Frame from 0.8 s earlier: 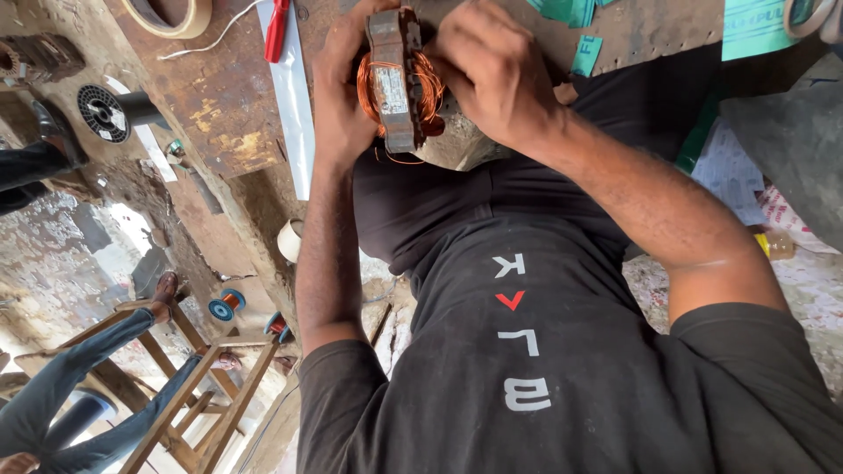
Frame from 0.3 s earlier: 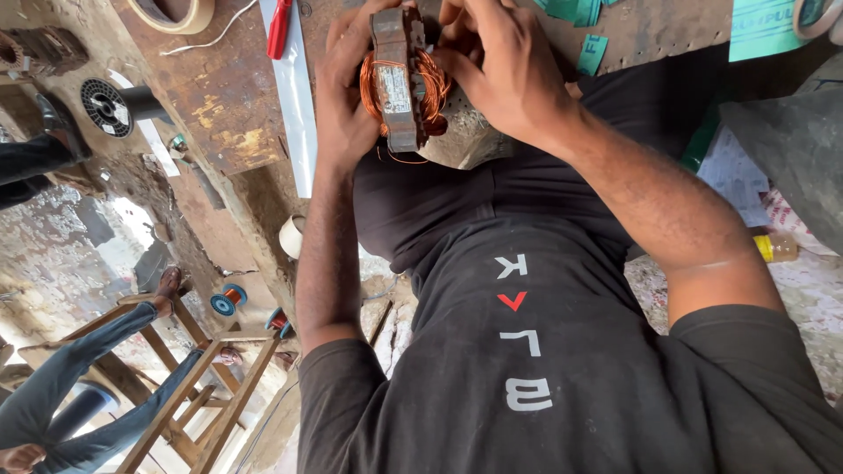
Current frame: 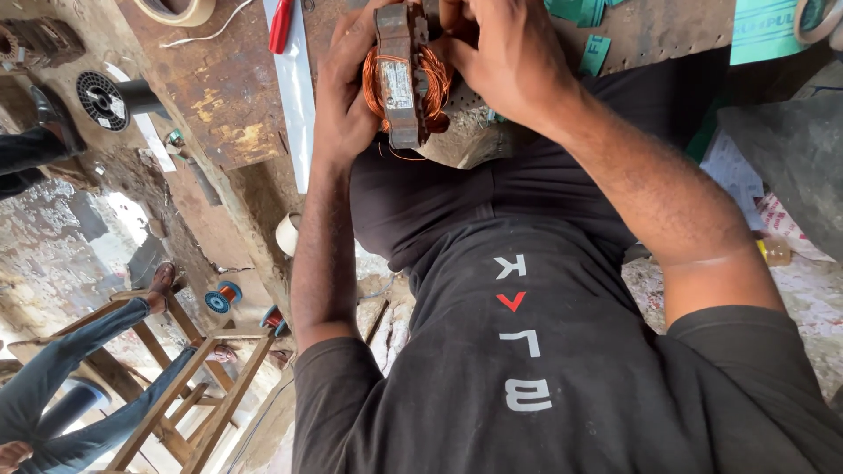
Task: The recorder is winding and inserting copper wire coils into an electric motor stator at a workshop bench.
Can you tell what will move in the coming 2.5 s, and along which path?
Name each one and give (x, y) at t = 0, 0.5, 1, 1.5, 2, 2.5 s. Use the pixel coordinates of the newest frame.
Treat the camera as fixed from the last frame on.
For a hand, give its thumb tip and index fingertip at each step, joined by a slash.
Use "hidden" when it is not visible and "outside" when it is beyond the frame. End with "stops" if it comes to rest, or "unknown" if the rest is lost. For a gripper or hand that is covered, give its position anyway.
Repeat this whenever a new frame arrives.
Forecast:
motor stator with copper coils: (402, 75) (405, 73) (408, 68) (402, 25) (393, 44) (384, 56)
left hand: (402, 62)/outside (399, 66)/(388, 5) (435, 106)/(363, 54) (382, 8)/(372, 14) outside/(361, 5) (351, 18)/(359, 12)
right hand: (438, 44)/(458, 28) (440, 43)/(449, 28) (454, 125)/(445, 102) (394, 115)/(405, 95) (393, 112)/(399, 90) (421, 104)/(415, 85)

